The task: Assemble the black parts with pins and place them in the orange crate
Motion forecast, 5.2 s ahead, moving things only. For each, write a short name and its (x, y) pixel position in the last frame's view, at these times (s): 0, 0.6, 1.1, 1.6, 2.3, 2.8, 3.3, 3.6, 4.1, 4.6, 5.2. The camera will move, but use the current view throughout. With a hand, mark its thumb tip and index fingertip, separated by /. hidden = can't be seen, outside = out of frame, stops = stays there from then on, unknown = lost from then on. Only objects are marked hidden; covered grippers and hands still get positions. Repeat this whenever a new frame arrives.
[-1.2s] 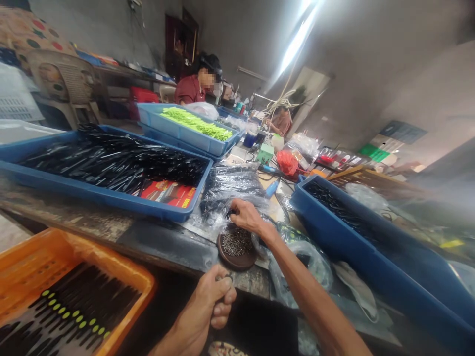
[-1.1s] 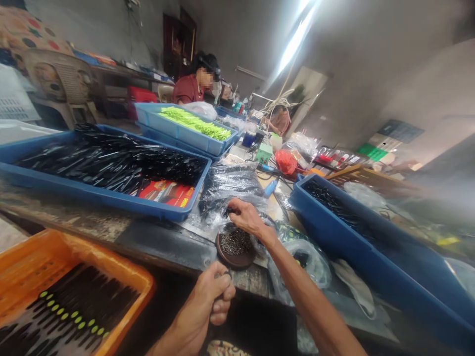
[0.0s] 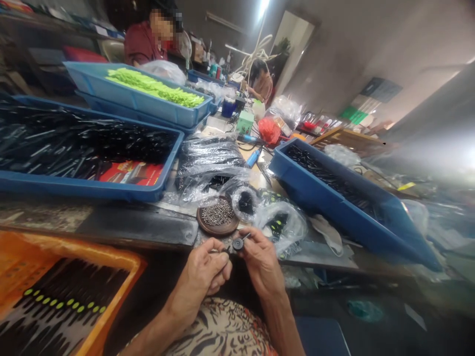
black plastic compass legs: (222, 252) (226, 257) (229, 260) (232, 263) (234, 266) (239, 270) (235, 269) (235, 272) (234, 272) (238, 269) (229, 256)
black compass head with stem: (238, 242) (239, 248) (235, 255) (236, 259) (241, 262) (243, 265) (239, 266) (240, 269) (239, 269) (241, 264) (233, 250)
left hand: (230, 252)/(227, 254) (234, 255)/(230, 260) (232, 259)/(228, 262) (236, 262)/(230, 268) (231, 273)/(235, 274) (231, 277)/(238, 281) (240, 273)/(239, 273) (246, 274)/(238, 274) (246, 272)/(236, 275) (246, 269)/(238, 273) (234, 255)/(230, 257)
right hand: (246, 240)/(242, 232) (247, 244)/(242, 237) (242, 244)/(240, 252) (242, 248)/(242, 257) (245, 259)/(241, 260) (246, 263)/(242, 261) (245, 259)/(242, 262) (245, 258)/(245, 267) (243, 258)/(244, 270) (246, 255)/(243, 267) (277, 235)/(269, 235)

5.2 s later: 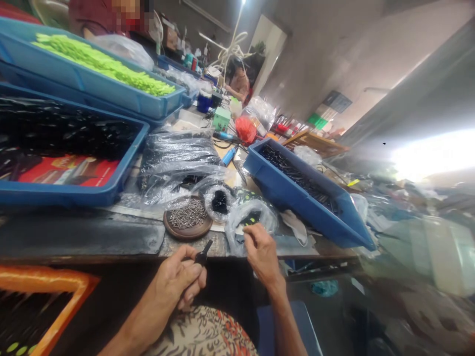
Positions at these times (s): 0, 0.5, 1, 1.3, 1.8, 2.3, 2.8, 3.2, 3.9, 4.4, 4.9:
black plastic compass legs: (198, 262) (195, 259) (193, 257) (191, 257) (181, 254) (167, 251) (168, 250) (167, 249) (170, 248) (172, 250) (178, 251)
black compass head with stem: (203, 255) (199, 252) (196, 250) (195, 250) (185, 246) (171, 244) (170, 243) (169, 242) (172, 242) (174, 244) (181, 246)
left hand: (204, 260)/(200, 262) (202, 255)/(198, 259) (199, 255)/(195, 256) (197, 254)/(192, 257) (189, 252)/(185, 255) (177, 248)/(172, 252) (174, 249)/(171, 252) (174, 247)/(169, 251) (177, 247)/(174, 248) (176, 252)/(180, 250) (182, 254)/(185, 254)
right hand: (250, 233)/(242, 234) (238, 236)/(231, 236) (244, 231)/(238, 231) (244, 229)/(237, 231) (243, 225)/(238, 224) (199, 224)/(195, 224) (199, 224)/(196, 227) (200, 222)/(196, 225) (186, 245)/(179, 242) (188, 247)/(180, 249) (189, 248)/(192, 238)

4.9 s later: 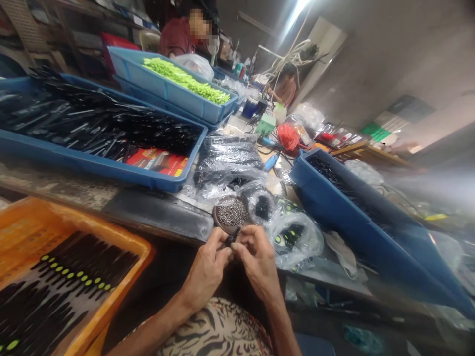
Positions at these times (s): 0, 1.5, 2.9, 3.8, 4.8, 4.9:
black plastic compass legs: (228, 243) (247, 251) (242, 248) stops
black compass head with stem: (231, 239) (250, 246) (246, 242) stops
small green and black cap: hidden (292, 234) (262, 244) (245, 245) stops
left hand: (232, 247)/(234, 248) (253, 256)/(244, 249) (246, 249)/(244, 248) (241, 248)/(240, 249) stops
right hand: (237, 244)/(241, 235) (296, 240)/(289, 238) (260, 251)/(262, 240) (244, 251)/(246, 242) stops

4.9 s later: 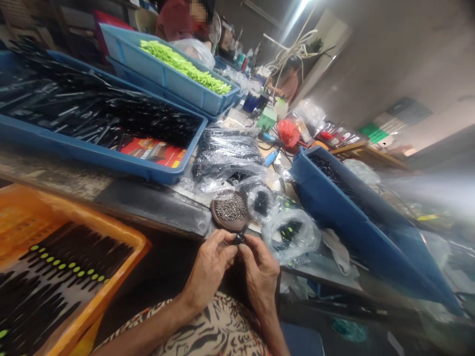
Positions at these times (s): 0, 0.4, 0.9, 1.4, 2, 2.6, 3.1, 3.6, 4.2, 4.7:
black plastic compass legs: (238, 240) (238, 239) (237, 240) (237, 240) (238, 240) (243, 245) (235, 239) (233, 245) (234, 251) (236, 260)
black compass head with stem: (241, 236) (241, 235) (240, 236) (240, 236) (241, 237) (246, 241) (241, 229) (237, 220) (234, 224) (240, 228)
small green and black cap: (242, 238) (243, 240) (245, 241) (247, 243) (246, 239) (243, 236) (240, 234) (237, 226) (234, 230) (241, 235)
left hand: (240, 245)/(240, 245) (239, 245)/(240, 243) (240, 243)/(236, 244) (240, 242)/(239, 242) (240, 243)/(239, 243) (239, 249)/(249, 248) (237, 237)/(239, 236) (237, 236)/(237, 228) (231, 249)/(236, 245) (236, 256)/(249, 244)
right hand: (245, 245)/(241, 239) (247, 243)/(239, 245) (255, 238)/(246, 257) (256, 254)/(248, 252) (254, 252)/(247, 247) (250, 243)/(246, 251) (250, 243)/(240, 253) (229, 259)/(231, 266) (236, 266)/(241, 275) (250, 272)/(249, 275)

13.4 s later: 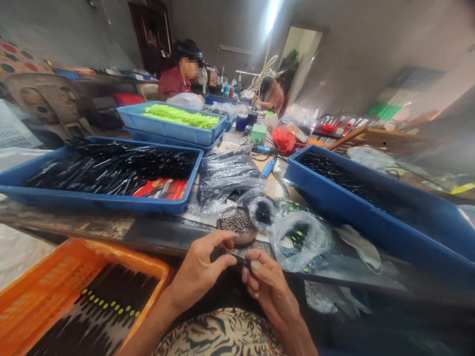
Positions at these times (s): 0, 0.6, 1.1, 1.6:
black plastic compass legs: (237, 257) (228, 251) (227, 243) (225, 247)
left hand: (232, 256)/(239, 240) (230, 243)/(234, 242) (233, 248)/(233, 248) (230, 247)/(233, 247)
right hand: (254, 260)/(249, 258) (227, 277)/(223, 275) (251, 265)/(246, 266) (243, 211)/(235, 214)

